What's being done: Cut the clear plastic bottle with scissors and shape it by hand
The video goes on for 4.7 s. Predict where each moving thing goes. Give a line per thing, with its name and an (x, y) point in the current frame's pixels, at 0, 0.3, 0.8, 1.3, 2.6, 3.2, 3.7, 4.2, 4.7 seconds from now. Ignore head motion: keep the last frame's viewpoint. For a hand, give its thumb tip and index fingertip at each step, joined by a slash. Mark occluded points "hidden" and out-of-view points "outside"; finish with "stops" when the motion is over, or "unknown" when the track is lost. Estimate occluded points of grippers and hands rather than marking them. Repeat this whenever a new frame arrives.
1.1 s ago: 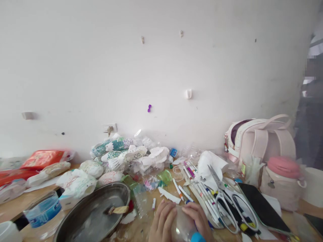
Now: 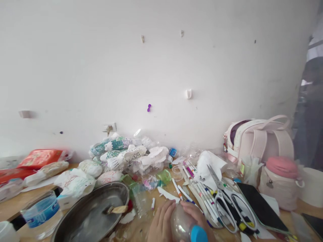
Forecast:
clear plastic bottle top with blue cap: (185, 224) (184, 223) (184, 214) (185, 210) (183, 208) (183, 207) (185, 205) (193, 207) (191, 205)
left hand: (176, 231)/(174, 206) (175, 227)/(177, 207) outside/(182, 210) (183, 229)/(185, 204) (178, 216)/(181, 208) (177, 216)/(183, 208) (174, 203)/(182, 206) (176, 213)/(178, 224) (175, 212)/(179, 221)
right hand: (181, 239)/(184, 209) (186, 234)/(185, 207) (189, 212)/(180, 199) (187, 214)/(184, 198) (186, 214)/(185, 198) (186, 217)/(184, 197) (192, 211)/(185, 196) (192, 208)/(188, 195) (189, 211)/(182, 199)

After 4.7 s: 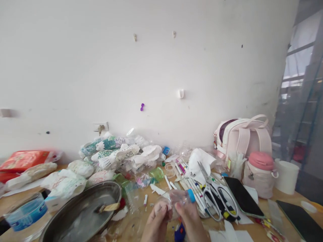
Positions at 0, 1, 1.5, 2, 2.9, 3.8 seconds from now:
clear plastic bottle top with blue cap: (180, 200) (179, 202) (177, 201) (176, 203) (175, 206) (175, 209)
left hand: (165, 207)/(168, 215) (161, 208)/(164, 212) (159, 206)/(162, 211) (160, 206)/(164, 211) (164, 208)/(170, 210) (170, 217)/(181, 215)
right hand: (177, 205)/(172, 194) (178, 206)/(180, 196) (177, 207)/(177, 198) (175, 209)/(175, 197) (180, 208)/(170, 204) (182, 208)/(170, 198)

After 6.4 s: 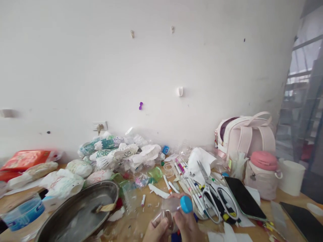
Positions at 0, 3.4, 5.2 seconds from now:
clear plastic bottle top with blue cap: (173, 208) (177, 222) (173, 212)
left hand: (166, 219)/(171, 223) (162, 225)/(166, 229) (177, 227)/(166, 220)
right hand: (176, 211)/(169, 200) outside/(182, 210) (172, 207)/(177, 197)

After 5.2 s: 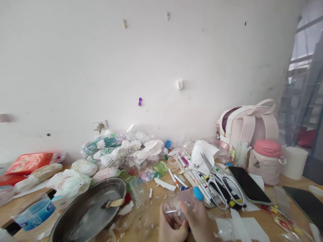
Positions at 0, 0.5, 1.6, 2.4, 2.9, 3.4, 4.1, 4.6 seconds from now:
left hand: (187, 217)/(175, 211) (188, 216)/(172, 209) (169, 202)/(172, 206) (179, 210)/(178, 206) (176, 207)/(177, 203) (176, 208)/(179, 207) (178, 215)/(168, 211) (175, 207)/(172, 192)
right hand: (181, 199)/(185, 189) (179, 202)/(184, 190) (184, 200)/(180, 188) (176, 209)/(182, 185) (176, 207)/(179, 191) (185, 200)/(180, 186) (184, 198)/(180, 186) (192, 205)/(187, 196)

